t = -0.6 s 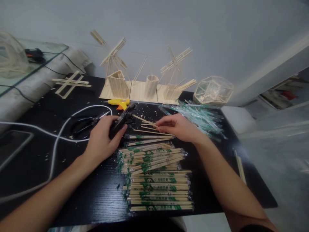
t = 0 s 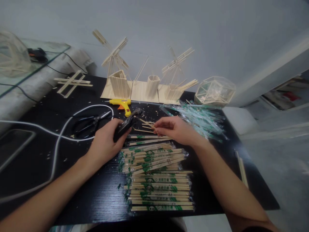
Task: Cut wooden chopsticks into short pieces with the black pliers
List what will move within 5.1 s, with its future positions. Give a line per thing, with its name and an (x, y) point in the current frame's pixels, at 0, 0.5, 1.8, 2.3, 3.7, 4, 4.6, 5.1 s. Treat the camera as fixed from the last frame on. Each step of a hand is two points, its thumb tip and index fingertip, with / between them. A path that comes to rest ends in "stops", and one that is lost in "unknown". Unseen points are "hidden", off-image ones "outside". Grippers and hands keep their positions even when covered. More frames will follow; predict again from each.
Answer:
black pliers: (127, 124) (135, 130) (136, 131) (137, 130) (137, 131) (137, 131) (137, 130) (134, 129)
short wooden chopstick piece: (150, 124) (157, 125) (160, 125) (160, 125) (161, 125) (160, 125) (160, 125) (155, 126)
left hand: (129, 130)/(125, 129) (133, 137)/(130, 132) (130, 139)/(128, 140) (128, 139)/(127, 140) (127, 140)/(127, 140) (128, 140)/(127, 141) (128, 139)/(127, 141) (129, 137)/(126, 141)
right hand: (154, 131)/(153, 129) (144, 128)/(146, 129) (144, 126)/(147, 134) (144, 126)/(148, 134) (144, 126)/(147, 135) (144, 126)/(148, 135) (144, 126)/(148, 135) (146, 125)/(146, 134)

